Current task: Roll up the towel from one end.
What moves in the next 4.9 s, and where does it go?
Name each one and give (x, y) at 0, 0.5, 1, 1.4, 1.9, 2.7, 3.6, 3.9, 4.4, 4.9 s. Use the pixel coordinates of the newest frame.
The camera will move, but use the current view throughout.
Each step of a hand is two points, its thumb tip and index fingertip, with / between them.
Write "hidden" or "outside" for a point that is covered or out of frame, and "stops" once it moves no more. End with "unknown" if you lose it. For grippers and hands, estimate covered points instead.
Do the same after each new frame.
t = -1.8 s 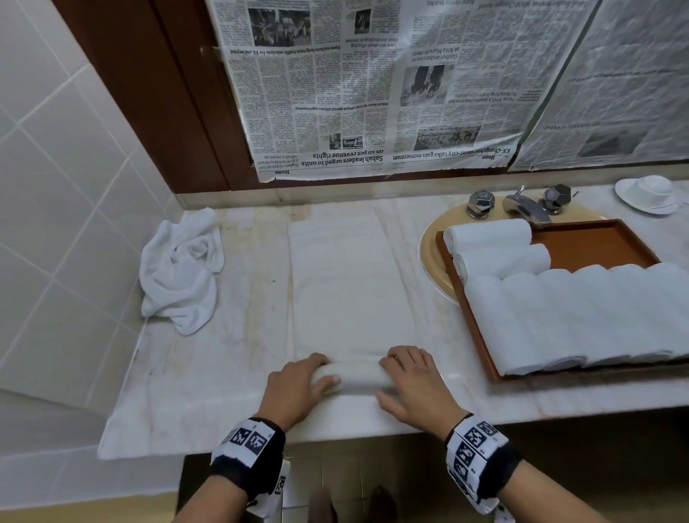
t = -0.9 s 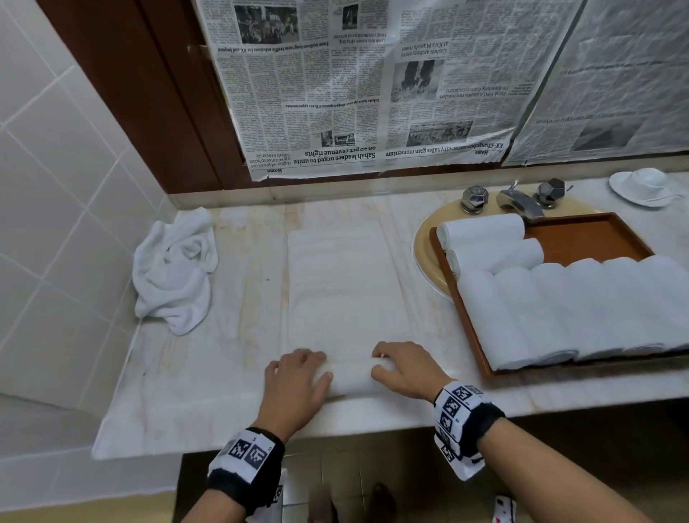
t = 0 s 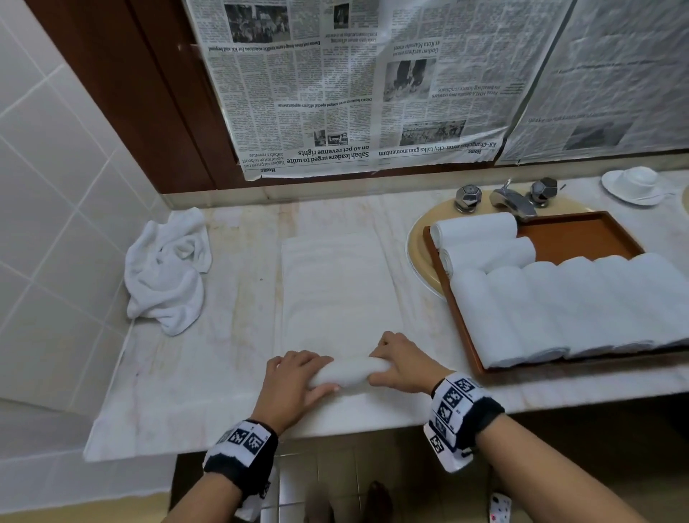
white hand towel: (340, 327) (337, 330) (333, 330) (340, 334) (340, 334) (346, 337) (353, 353) (353, 355) (348, 355) (349, 343)
left hand: (339, 385)/(332, 361) (337, 362)/(321, 369) (329, 369)/(322, 347) (342, 390)/(325, 367) (346, 383)/(330, 351) (339, 384)/(332, 351) (343, 390)/(342, 352) (343, 404)/(337, 354) (350, 375)/(340, 352) (347, 361)/(338, 318)
right hand: (366, 378)/(367, 361) (360, 363)/(372, 355) (358, 377)/(368, 355) (349, 376)/(357, 360) (349, 382)/(363, 357) (356, 370)/(365, 346) (364, 383)/(374, 350) (363, 385)/(370, 353) (366, 384)/(376, 347) (374, 385)/(371, 339)

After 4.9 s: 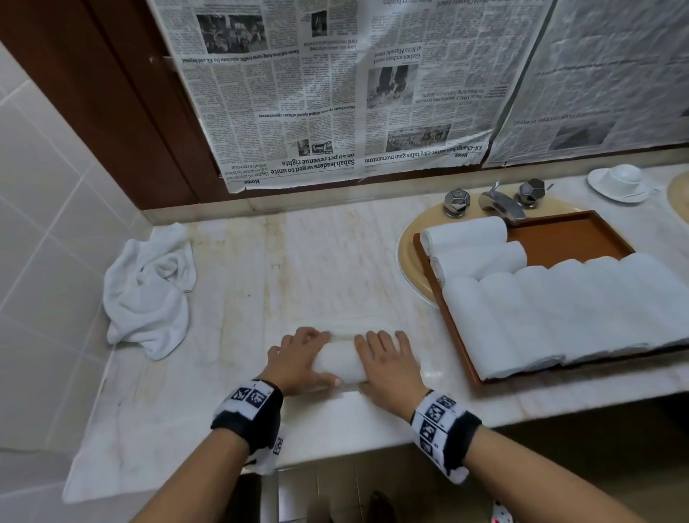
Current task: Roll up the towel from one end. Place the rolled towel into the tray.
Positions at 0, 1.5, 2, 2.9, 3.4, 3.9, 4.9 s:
white hand towel: (341, 359) (354, 360) (355, 363) (508, 283) (558, 249) (542, 267) (530, 268)
left hand: (340, 379)/(329, 333) (328, 372)/(324, 348) (326, 381)/(324, 352) (519, 291)/(498, 257) (603, 243)/(566, 224) (578, 251)/(546, 250) (554, 241)/(532, 247)
right hand: (369, 402)/(364, 353) (376, 367)/(373, 334) (385, 371)/(378, 343) (587, 291)/(570, 256) (651, 239)/(626, 216) (618, 254)/(594, 232) (596, 241)/(587, 228)

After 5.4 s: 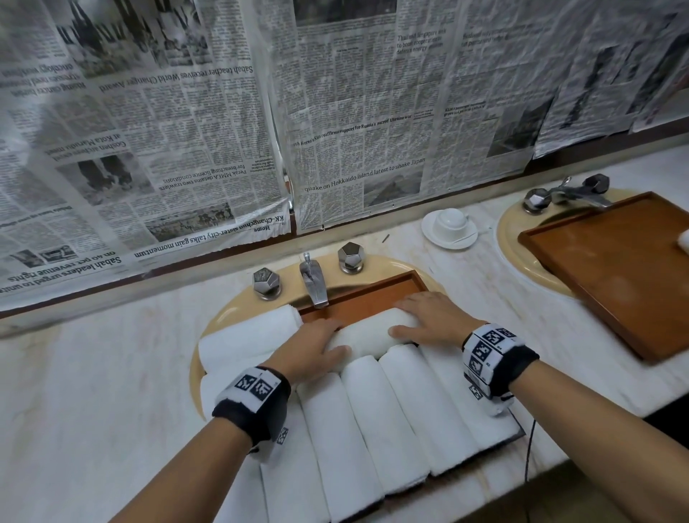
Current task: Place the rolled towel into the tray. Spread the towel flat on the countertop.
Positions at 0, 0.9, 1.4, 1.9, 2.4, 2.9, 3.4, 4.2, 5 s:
white hand towel: (369, 334) (386, 324) stops
white hand towel: outside outside outside outside outside outside outside (34, 519) (68, 512)
left hand: (348, 348)/(347, 325) (258, 398)/(248, 357) outside outside outside outside outside outside (22, 467)/(25, 450)
right hand: (391, 330)/(392, 307) (299, 384)/(311, 336) outside/(14, 479) outside outside outside outside outside outside/(128, 505)

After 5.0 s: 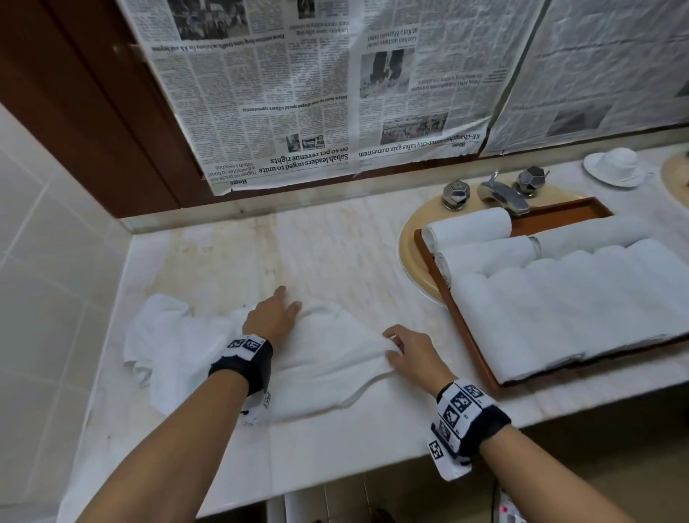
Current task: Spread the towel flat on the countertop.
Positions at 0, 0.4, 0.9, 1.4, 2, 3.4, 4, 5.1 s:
white hand towel: (285, 358) (278, 366) (294, 363) (343, 398) (299, 428) outside (358, 518) (313, 444)
left hand: (295, 303)/(285, 295) (291, 332)/(279, 332) (222, 367)/(225, 362) (230, 398)/(211, 396) (246, 406)/(231, 415) (256, 505)/(249, 513) (164, 417)/(156, 416) (108, 287)/(102, 301)
right hand: (390, 352)/(385, 337) (389, 341)/(382, 329) (404, 300)/(400, 302) (452, 306)/(450, 316) (352, 407)/(354, 417) (440, 460)/(443, 477) (493, 332)/(493, 336) (447, 221)/(446, 228)

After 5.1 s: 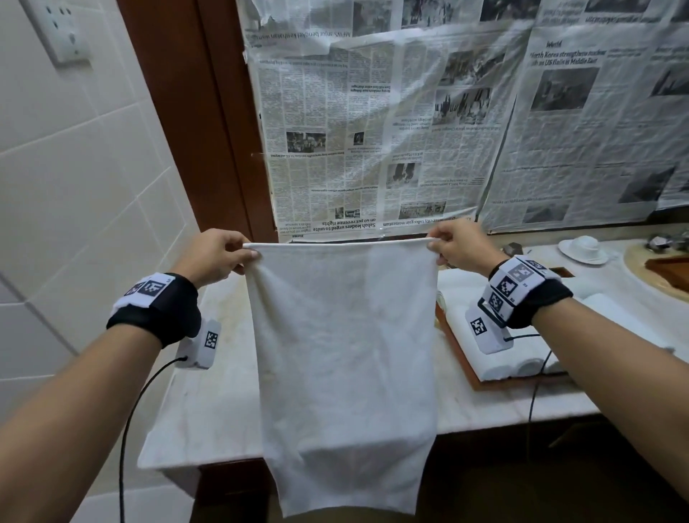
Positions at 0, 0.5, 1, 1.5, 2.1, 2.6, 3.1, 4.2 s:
white hand towel: (344, 372) (345, 339) (343, 328) (341, 330) (339, 321) (338, 325) (337, 334) (343, 337)
left hand: (259, 252)/(254, 260) (272, 244)/(269, 251) (283, 261)/(285, 262) (287, 269)/(286, 271) (325, 281)/(324, 275) (321, 297)/(314, 287) (321, 325)/(316, 315) (322, 339)/(311, 330)
right hand: (430, 242)/(430, 246) (401, 238)/(404, 242) (387, 252)/(387, 255) (380, 263)/(378, 265) (335, 283)/(338, 272) (350, 301)/(353, 288) (345, 319)/(350, 308) (377, 336)/(386, 319)

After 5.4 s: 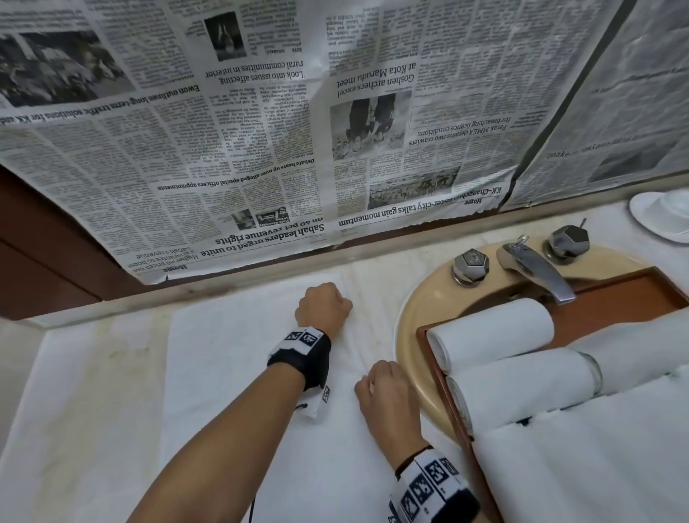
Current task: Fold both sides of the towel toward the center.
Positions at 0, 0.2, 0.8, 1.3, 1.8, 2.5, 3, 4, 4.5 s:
white hand towel: (291, 421) (295, 438) (290, 463) (210, 462) (208, 460) (236, 475) (280, 457) (251, 480) (269, 504)
left hand: (341, 302)/(338, 304) (335, 303)/(336, 299) (341, 305)/(334, 297) (190, 350)/(185, 343) (169, 354)/(172, 351) (188, 384)/(187, 372) (241, 356)/(228, 352) (209, 392)/(203, 384) (206, 421)/(213, 398)
right hand: (360, 401)/(370, 400) (368, 384)/(370, 380) (368, 382)/(371, 393) (190, 427)/(197, 434) (176, 429)/(185, 434) (261, 426)/(270, 390) (304, 436)/(321, 414) outside (293, 461)/(302, 414)

